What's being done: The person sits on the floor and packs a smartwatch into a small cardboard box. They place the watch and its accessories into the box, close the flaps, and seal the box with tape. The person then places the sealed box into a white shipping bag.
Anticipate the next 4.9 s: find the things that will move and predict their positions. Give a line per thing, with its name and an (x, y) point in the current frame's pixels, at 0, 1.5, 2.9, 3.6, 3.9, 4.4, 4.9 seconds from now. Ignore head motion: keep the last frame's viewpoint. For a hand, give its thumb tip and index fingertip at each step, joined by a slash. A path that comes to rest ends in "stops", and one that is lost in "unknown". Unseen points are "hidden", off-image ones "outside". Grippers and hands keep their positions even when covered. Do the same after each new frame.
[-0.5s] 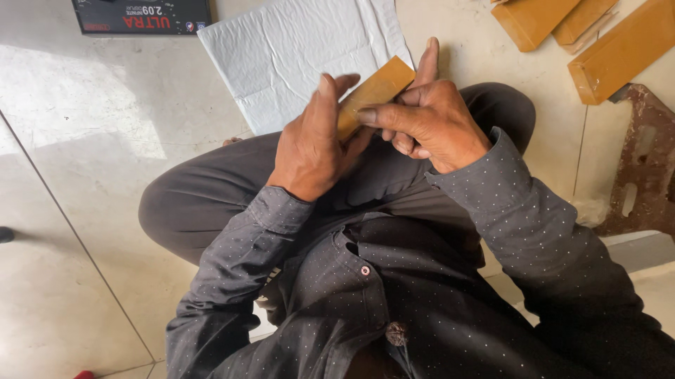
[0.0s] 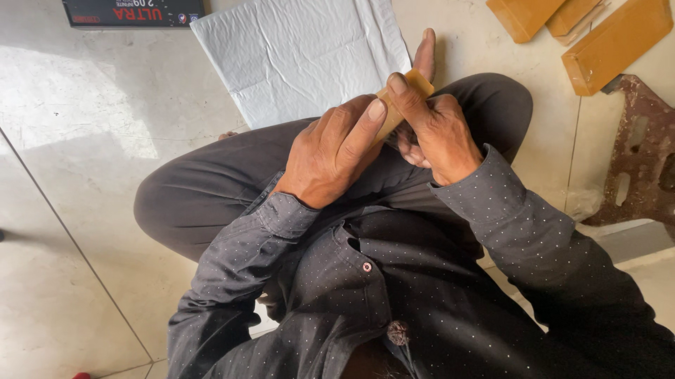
small brown cardboard box: (394, 107) (351, 127) (347, 98) (346, 104) (339, 106) (332, 103) (326, 113)
left hand: (374, 137)/(372, 101) (405, 81)/(367, 74) (282, 103)/(266, 72) (291, 72)/(272, 75) (289, 73)/(272, 77) (241, 69)/(266, 67) (229, 74)/(274, 84)
right hand: (398, 82)/(395, 126) (351, 174)/(372, 150) (401, 86)/(403, 65) (395, 83)/(398, 75) (410, 70)/(416, 55) (395, 63)/(391, 61) (388, 63)/(394, 58)

